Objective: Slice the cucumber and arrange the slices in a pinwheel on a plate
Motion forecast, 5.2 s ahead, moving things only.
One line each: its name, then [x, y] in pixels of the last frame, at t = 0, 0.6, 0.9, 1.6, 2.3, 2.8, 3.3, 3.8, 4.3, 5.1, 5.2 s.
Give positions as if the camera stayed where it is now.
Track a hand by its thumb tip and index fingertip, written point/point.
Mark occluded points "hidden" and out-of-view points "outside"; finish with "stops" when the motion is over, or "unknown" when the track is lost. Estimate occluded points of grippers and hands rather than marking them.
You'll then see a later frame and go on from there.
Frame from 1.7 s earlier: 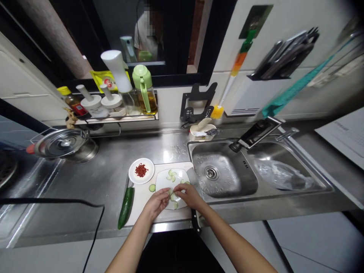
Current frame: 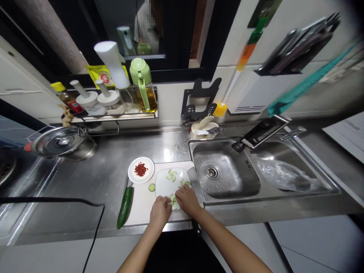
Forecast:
thin cucumber slice: [151, 187] [151, 187] [151, 187] [152, 187] [164, 194] [165, 192] [161, 188] stops
left hand: [168, 204]/[171, 202] [169, 205]/[172, 202] [158, 195]/[159, 191] [150, 188]/[150, 188] [164, 194]/[162, 193] [164, 191]/[164, 189] [157, 189]/[157, 190] [155, 189]/[156, 188] [155, 192]/[158, 188] [162, 198]/[163, 190] [160, 196]/[162, 189]
right hand: [177, 196]/[177, 198] [181, 203]/[178, 203] [182, 203]/[180, 202] [182, 205]/[179, 205] [167, 190]/[165, 191] [169, 192]/[166, 193] [168, 183]/[166, 186] [165, 182]/[165, 185] [168, 186]/[167, 188] [170, 192]/[164, 188] [170, 192]/[164, 188]

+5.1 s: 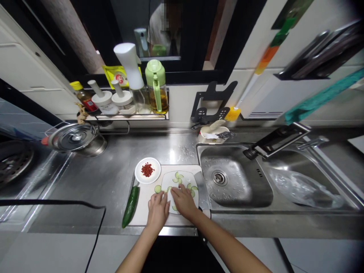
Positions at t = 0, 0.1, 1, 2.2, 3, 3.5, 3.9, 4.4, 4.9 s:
thin cucumber slice: [158, 189] [158, 189] [158, 189] [169, 193] [168, 190] stops
left hand: [167, 202]/[169, 193] [165, 199]/[167, 192] [157, 188]/[157, 189] [168, 191]/[168, 190] [162, 188]/[165, 186] [164, 186]/[166, 185] stops
right hand: [176, 196]/[170, 191] [175, 196]/[170, 191] [181, 202]/[177, 197] [171, 197]/[169, 199] [173, 192]/[172, 193] [174, 191]/[172, 192] [173, 191]/[172, 192] [172, 192]/[171, 194] [174, 192]/[172, 195]

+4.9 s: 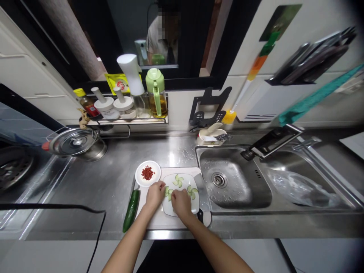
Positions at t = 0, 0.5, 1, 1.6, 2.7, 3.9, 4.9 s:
small red chili piece: hidden hidden [143, 175] [157, 188] [169, 193] stops
left hand: [163, 187]/[165, 187] [140, 174]/[140, 172] [141, 174]/[143, 173] [156, 188]/[157, 188] [167, 195]/[168, 194] [164, 193]/[164, 192] [143, 175]/[144, 176]
right hand: [174, 195]/[173, 197] [180, 201]/[178, 202] [180, 202]/[178, 204] [180, 200]/[178, 202] [173, 197]/[169, 193] [174, 196]/[170, 192] [177, 197]/[173, 195]

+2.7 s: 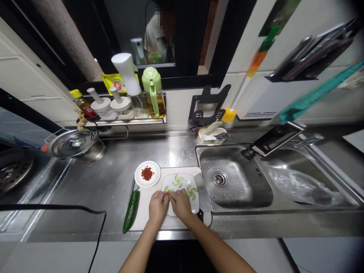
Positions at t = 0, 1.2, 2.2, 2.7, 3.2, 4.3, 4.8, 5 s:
small red chili piece: hidden hidden hidden [145, 178] [149, 182] [155, 181] [175, 188] [176, 187]
left hand: [166, 195]/[168, 194] [163, 194]/[164, 192] [143, 176]/[144, 176] [143, 178]/[144, 178] [148, 182]/[149, 182] [154, 181]/[155, 182] [172, 189]/[174, 191] [173, 188]/[175, 188]
right hand: [173, 197]/[168, 193] [174, 197]/[170, 192] [176, 197]/[173, 195] [177, 198]/[174, 195] [177, 198]/[173, 196] [176, 196]/[173, 194] [178, 188]/[175, 190] [179, 187]/[177, 189]

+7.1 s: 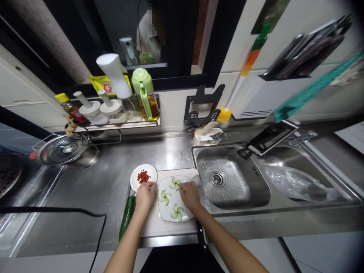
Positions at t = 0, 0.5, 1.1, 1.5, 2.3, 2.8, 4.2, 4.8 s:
small red chili piece: hidden hidden [143, 184] [181, 194] [190, 195] [190, 195] hidden [188, 194]
left hand: [153, 184]/[155, 185] [142, 183]/[142, 183] [141, 183]/[143, 185] [178, 193]/[180, 195] [187, 194]/[188, 198] [187, 194]/[188, 197] [142, 183]/[143, 184] [141, 181]/[142, 182]
right hand: [181, 187]/[178, 186] [178, 195]/[175, 193] [181, 196]/[177, 194] [189, 198]/[187, 199] [194, 200]/[191, 198] [193, 199]/[190, 197] [187, 199]/[184, 198] [187, 201]/[183, 200]

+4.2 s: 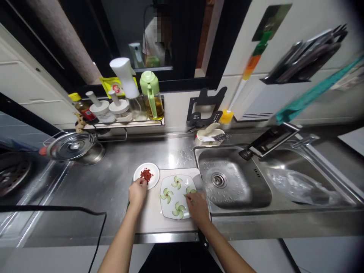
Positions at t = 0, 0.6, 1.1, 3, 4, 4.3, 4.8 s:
small red chili piece: hidden hidden [146, 180] [179, 208] stops
left hand: [145, 180]/[145, 181] [144, 179]/[145, 180] [146, 180]/[146, 179] [178, 209]/[178, 213] [177, 209]/[178, 214] [177, 209]/[178, 214] [174, 209]/[176, 212]
right hand: [188, 197]/[185, 196] [189, 199]/[185, 198] [187, 200]/[185, 199] [182, 210]/[181, 212] [182, 210]/[181, 210] [183, 210]/[181, 213] [185, 210]/[183, 211]

